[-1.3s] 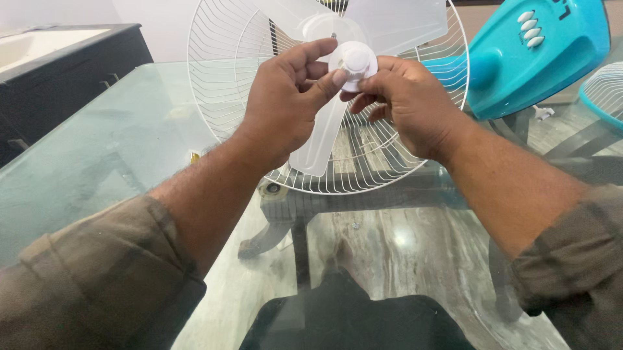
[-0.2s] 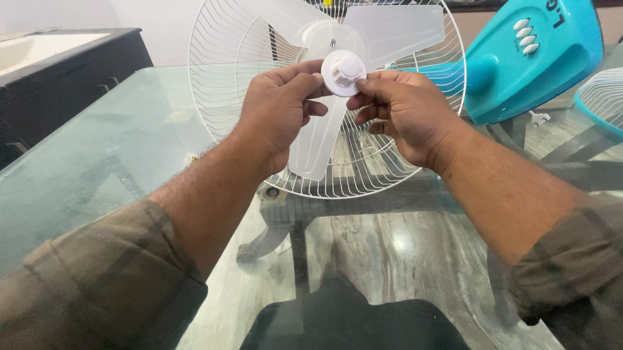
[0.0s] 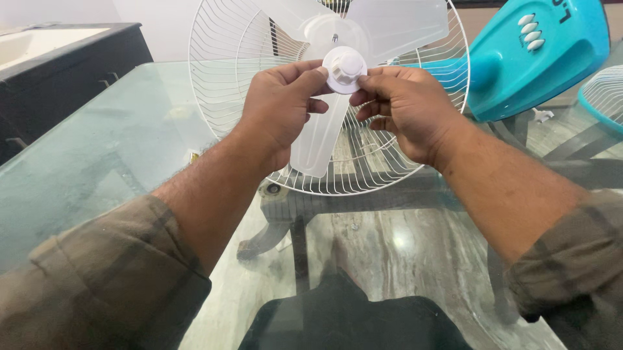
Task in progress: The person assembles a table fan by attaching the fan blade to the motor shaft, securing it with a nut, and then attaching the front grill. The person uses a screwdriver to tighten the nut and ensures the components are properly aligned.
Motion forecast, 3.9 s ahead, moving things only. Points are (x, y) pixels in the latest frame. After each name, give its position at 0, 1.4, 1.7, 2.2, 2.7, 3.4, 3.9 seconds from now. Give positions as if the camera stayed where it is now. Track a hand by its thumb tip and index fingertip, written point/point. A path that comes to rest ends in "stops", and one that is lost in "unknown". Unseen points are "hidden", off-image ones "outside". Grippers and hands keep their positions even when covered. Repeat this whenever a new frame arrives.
white plastic blade nut: (345, 69) (338, 39) stops
translucent three-blade fan propeller: (336, 41) (324, 58) (323, 57) (330, 54) stops
left hand: (326, 74)/(331, 67) (314, 83)/(292, 36) (313, 77)/(292, 29) (319, 89)/(324, 24) (323, 88)/(315, 17) (326, 91)/(313, 16) (323, 92)/(315, 32)
right hand: (364, 76)/(350, 84) (342, 46)/(355, 44) (344, 50)/(356, 38) (344, 58)/(355, 29) (343, 80)/(353, 22) (346, 89)/(347, 21) (347, 93)/(346, 23)

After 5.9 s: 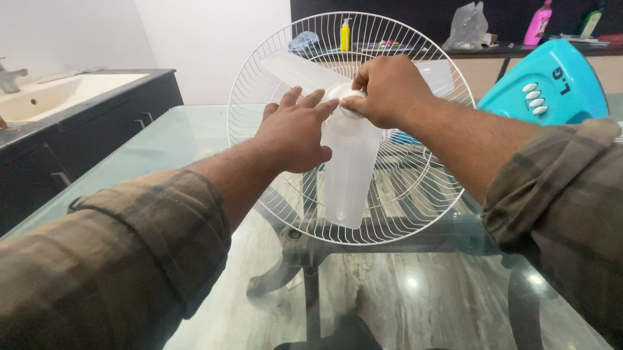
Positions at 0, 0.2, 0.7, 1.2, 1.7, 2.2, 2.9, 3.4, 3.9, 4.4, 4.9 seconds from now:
left hand: (323, 157)/(333, 100) (323, 160)/(336, 101) (320, 161)/(334, 106) (322, 158)/(333, 102) (322, 158)/(335, 103) (318, 160)/(334, 99) (335, 143)/(336, 125) (332, 136)/(335, 133) (339, 139)/(343, 129) (344, 136)/(344, 133) (342, 128)/(350, 134)
right hand: (349, 105)/(363, 92) (363, 111)/(346, 104) (364, 110)/(340, 104) (357, 107)/(348, 82) (361, 109)/(345, 88) (358, 107)/(351, 89) (346, 111)/(372, 90) (348, 86)/(388, 109) (346, 100)/(378, 108) (342, 104)/(382, 103) (347, 101)/(380, 109)

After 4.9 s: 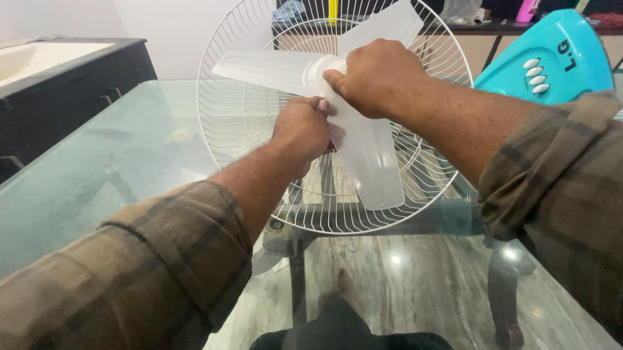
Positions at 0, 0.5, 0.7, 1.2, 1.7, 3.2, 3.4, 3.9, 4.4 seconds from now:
left hand: (324, 104)/(333, 111) (321, 86)/(334, 108) (324, 87)/(336, 114) (310, 123)/(307, 130) (184, 106)/(161, 115) (350, 139)/(340, 104) (378, 135)/(372, 108) (473, 150)/(477, 134) (494, 166)/(502, 158)
right hand: (330, 74)/(365, 84) (329, 76)/(366, 82) (328, 79)/(364, 82) (385, 42)/outside (388, 58)/(381, 31) (435, 145)/(455, 92) (485, 144)/(509, 94) (609, 173)/outside outside

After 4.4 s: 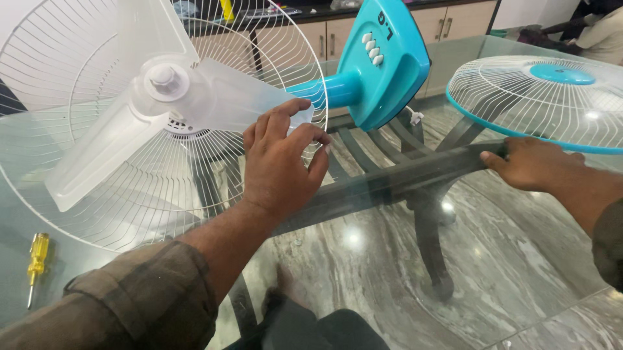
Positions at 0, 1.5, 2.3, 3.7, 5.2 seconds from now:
white plastic blade nut: (165, 79) (114, 77) (75, 79) stops
translucent three-blade fan propeller: (171, 92) (125, 86) (88, 89) stops
turquoise table fan body with white rear grill: (337, 90) (315, 111) (296, 106) stops
left hand: (321, 153)/(324, 143) (225, 192)/(230, 180) (92, 252)/(72, 229) (24, 286)/(28, 258) (21, 281)/(16, 253)
right hand: (481, 156)/(508, 157) (349, 132)/(379, 75) (304, 175)/(347, 145) (219, 230)/(237, 212) (212, 207)/(232, 185)

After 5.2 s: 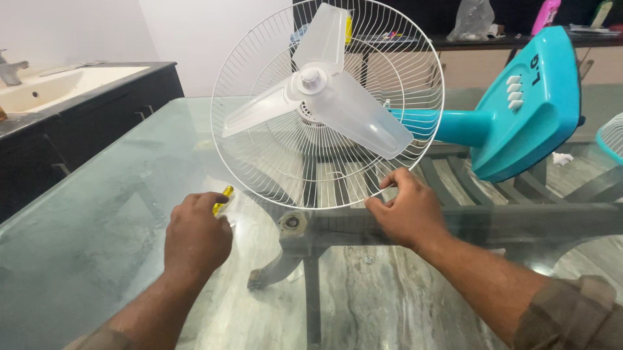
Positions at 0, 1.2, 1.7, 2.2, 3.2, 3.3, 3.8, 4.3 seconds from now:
white plastic blade nut: (311, 79) (311, 79) (311, 79) (322, 87) (339, 86) (343, 85) hidden hidden
translucent three-blade fan propeller: (314, 87) (314, 87) (314, 87) (314, 87) (338, 98) (342, 99) (338, 105) (336, 103)
turquoise table fan body with white rear grill: (458, 127) (462, 129) (461, 128) (459, 126) (443, 125) stops
left hand: (223, 221)/(222, 200) (287, 136)/(285, 77) (274, 127)/(261, 102) (317, 94)/(323, 76) (351, 90)/(326, 74) (352, 91)/(328, 75) (351, 80)/(322, 90) (349, 89)/(324, 82)
right hand: (368, 200)/(386, 186) (502, 109)/(509, 60) (507, 111)/(520, 58) (511, 113)/(514, 71) (377, 118)/(388, 125) (382, 118)/(395, 124) (366, 139)/(369, 154) (352, 160)/(365, 169)

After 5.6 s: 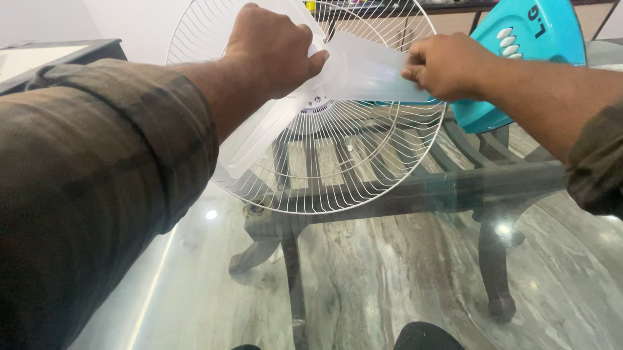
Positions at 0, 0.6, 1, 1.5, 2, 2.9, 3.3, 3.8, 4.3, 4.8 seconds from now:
translucent three-blade fan propeller: (316, 72) (312, 73) (314, 71) (316, 71) (312, 62) (308, 63) (306, 64) (307, 63) (305, 61) (302, 68)
left hand: (323, 56)/(283, 59) (320, 48)/(283, 69) (323, 53)/(286, 68) (323, 54)/(284, 74) (310, 68)/(283, 71) (293, 140)/(295, 150) (295, 141)/(295, 148) (323, 146)/(318, 157) (212, 45)/(231, 67) (228, 100)/(230, 100)
right hand: (404, 75)/(413, 77) (371, 139)/(377, 147) (377, 138)/(380, 147) (401, 107)/(406, 113) (412, 66)/(424, 47) (308, 57)/(330, 37) (304, 56)/(337, 45) (298, 44)/(336, 47) (299, 50)/(335, 38) (295, 52)/(334, 47)

